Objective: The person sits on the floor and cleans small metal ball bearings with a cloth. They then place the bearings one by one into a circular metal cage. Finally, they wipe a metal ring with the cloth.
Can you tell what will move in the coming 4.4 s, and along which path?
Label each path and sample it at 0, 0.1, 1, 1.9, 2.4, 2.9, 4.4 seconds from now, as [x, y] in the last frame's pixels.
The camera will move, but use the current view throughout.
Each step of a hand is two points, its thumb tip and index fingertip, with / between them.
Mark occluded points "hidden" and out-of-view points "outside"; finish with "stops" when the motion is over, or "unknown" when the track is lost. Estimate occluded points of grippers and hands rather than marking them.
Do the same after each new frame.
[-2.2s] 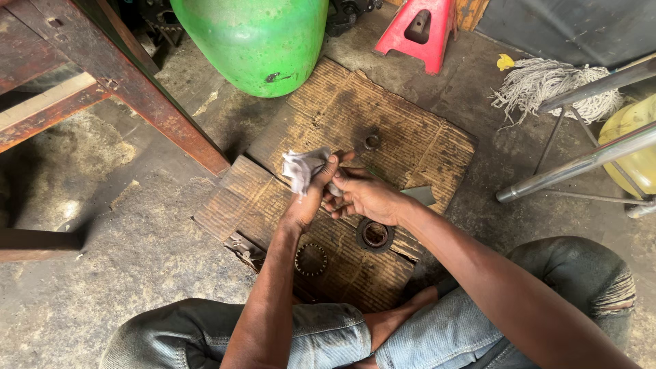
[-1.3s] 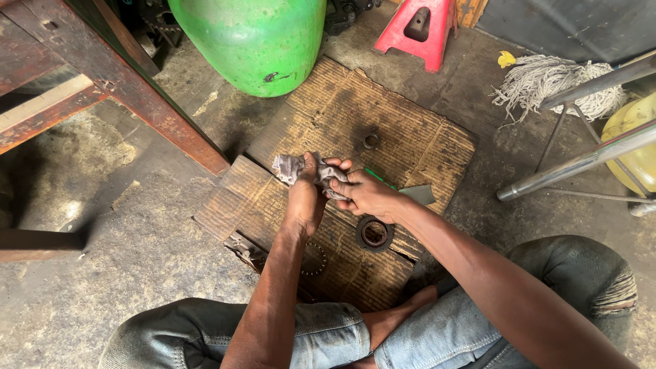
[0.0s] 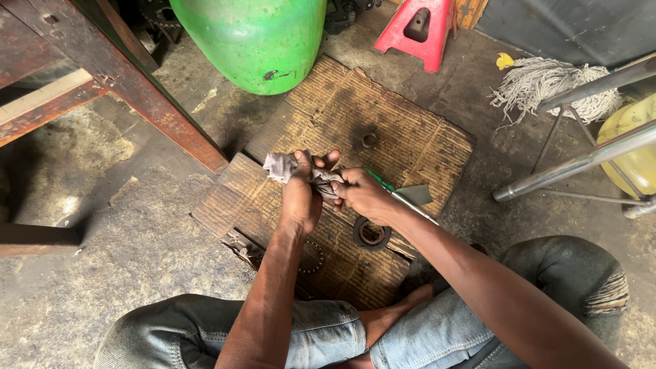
stained white cloth: [299, 171] [299, 171] [329, 157] [318, 157] [320, 160] [320, 185] [340, 177]
left hand: [299, 154]/[320, 168] [303, 155]/[321, 167] [350, 157]/[373, 166] [339, 157]/[352, 159] [334, 147]/[349, 147] [316, 161]/[352, 156] [329, 175]/[348, 188]
right hand: [332, 186]/[330, 194] [334, 192]/[330, 194] [370, 145]/[347, 156] [354, 158]/[339, 151] [360, 146]/[343, 134] [356, 153]/[351, 144] [339, 161]/[334, 159]

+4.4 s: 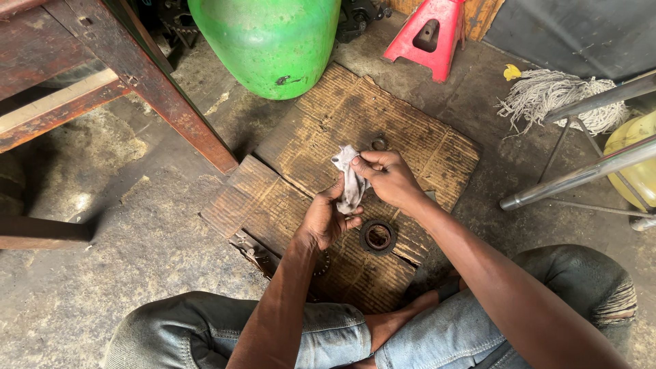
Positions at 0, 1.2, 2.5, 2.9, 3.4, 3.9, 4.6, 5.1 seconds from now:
stained white cloth: [351, 177] [307, 186] [349, 163] [334, 161] [326, 165] [289, 181] [269, 188] [269, 188]
bunch of small steel balls: hidden hidden hidden [371, 186] [367, 189] [379, 173] hidden hidden
left hand: [339, 175]/[357, 188] [264, 174]/[303, 154] [373, 185]/[366, 170] [334, 159]/[345, 151] [346, 189]/[333, 165] [258, 172]/[273, 175] [352, 142]/[361, 130] [379, 186]/[359, 150]
right hand: [351, 161]/[345, 160] [338, 202]/[338, 199] [374, 169]/[357, 166] [370, 167]/[360, 167] [369, 165]/[356, 171] [387, 146]/[363, 148] [377, 142]/[362, 131] [369, 153]/[353, 141]

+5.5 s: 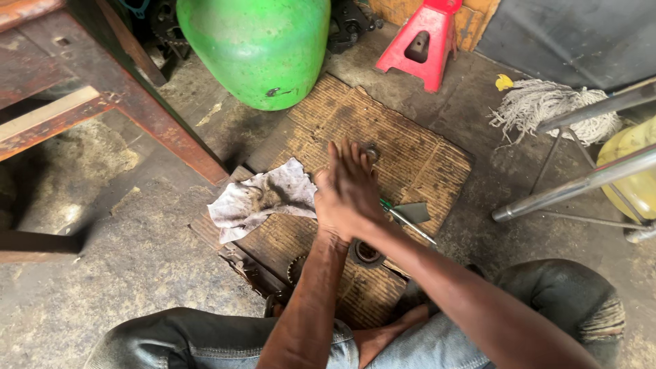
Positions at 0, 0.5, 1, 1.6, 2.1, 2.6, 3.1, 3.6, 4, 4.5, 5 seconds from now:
bunch of small steel balls: hidden [318, 205] [317, 208] [320, 222] [319, 224] [327, 221] [325, 220] [343, 215] [358, 211] [376, 206] [383, 208]
circular metal bearing cage: [301, 270] [301, 270] [301, 270] [301, 270] [301, 270] [301, 270] [301, 270] [301, 270] [301, 270] [301, 270] [295, 232]
left hand: [325, 173]/[345, 158] [312, 176]/[333, 161] [304, 180]/[335, 164] [299, 186]/[336, 172] [293, 190]/[334, 178] [320, 193]/[345, 181] [316, 191]/[344, 180] [358, 183]/[373, 186] [409, 199]/[407, 190] [307, 259]/[301, 241] [320, 215]/[319, 216]
right hand: [321, 167]/[336, 139] [381, 147]/[378, 136] [386, 117]/[393, 113] [340, 200]/[338, 205] [330, 228]/[330, 218] [334, 221]/[336, 210] [342, 206]/[339, 208] [358, 186]/[345, 197] [381, 179]/[351, 186] [364, 191]/[351, 191] [363, 189]/[356, 195]

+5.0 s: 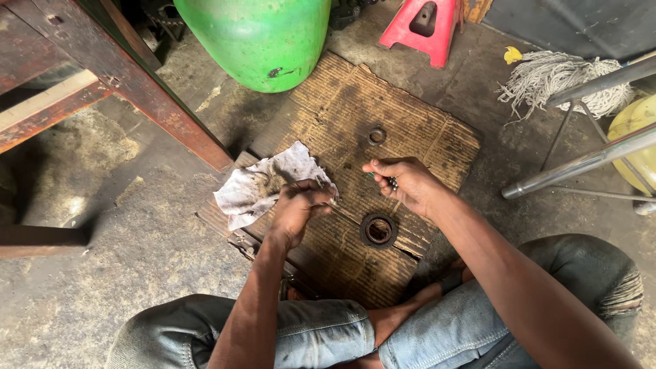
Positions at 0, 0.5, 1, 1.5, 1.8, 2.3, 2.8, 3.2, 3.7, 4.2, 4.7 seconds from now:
bunch of small steel balls: [393, 183] [376, 184] [366, 183] [358, 181] [354, 181] [358, 181] [365, 180] [366, 182] [375, 187] hidden hidden
circular metal bearing cage: [311, 200] [326, 199] [343, 204] [345, 199] [349, 200] [353, 204] [354, 210] [355, 210] [338, 204] [344, 204] [354, 205]
left hand: [329, 192]/[328, 194] [313, 176]/[318, 190] [328, 185]/[356, 186] [320, 180]/[355, 185] [322, 179]/[359, 183] [336, 181]/[358, 189] [345, 182]/[364, 188] [344, 183]/[362, 190] [323, 189]/[350, 184] [328, 190]/[349, 189] [338, 193]/[355, 194]
right hand: [372, 165]/[365, 171] [364, 179]/[364, 179] [352, 195]/[352, 190] [360, 186]/[357, 180] [354, 199]/[355, 194] [353, 200]/[356, 190] [357, 200]/[355, 190] [356, 203]/[359, 195] [377, 174]/[364, 176] [355, 199]/[348, 193] [353, 201]/[353, 190]

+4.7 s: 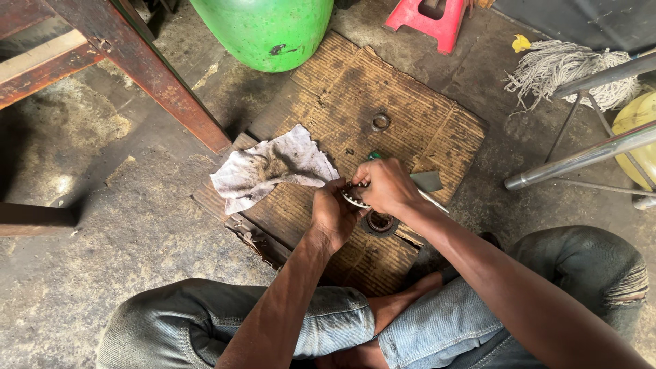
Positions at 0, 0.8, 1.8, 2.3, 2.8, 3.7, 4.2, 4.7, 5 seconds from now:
bunch of small steel balls: hidden hidden [387, 193] [362, 212] stops
circular metal bearing cage: [357, 195] [346, 193] [305, 189] [319, 196] [332, 195] [353, 195] stops
left hand: [340, 182]/[358, 183] [333, 176]/[354, 179] [292, 169]/[310, 167] [307, 169]/[327, 175] [319, 177]/[344, 176] [338, 172]/[359, 180] [338, 176]/[355, 179] [335, 168]/[349, 175] [339, 173]/[354, 175]
right hand: [355, 191]/[355, 180] [361, 165]/[371, 159] [382, 182]/[379, 176] [379, 180]/[376, 178] [365, 176]/[360, 172] [360, 194]/[359, 184] stops

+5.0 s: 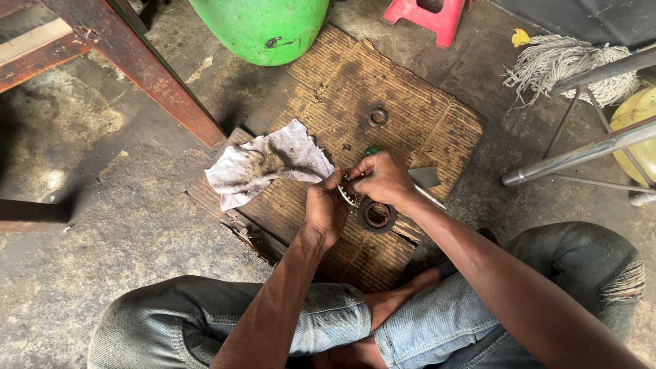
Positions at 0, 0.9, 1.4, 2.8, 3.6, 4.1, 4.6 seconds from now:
left hand: [336, 169]/[352, 171] [339, 168]/[352, 166] [337, 168]/[353, 166] [346, 177]/[349, 164] [353, 186]/[347, 160] [357, 192]/[353, 164] [357, 190]/[353, 165]
right hand: [358, 189]/[357, 178] [353, 185]/[355, 173] [353, 188]/[354, 175] [351, 183]/[355, 166] [361, 183]/[361, 151] [369, 182]/[361, 153] [363, 185]/[360, 160]

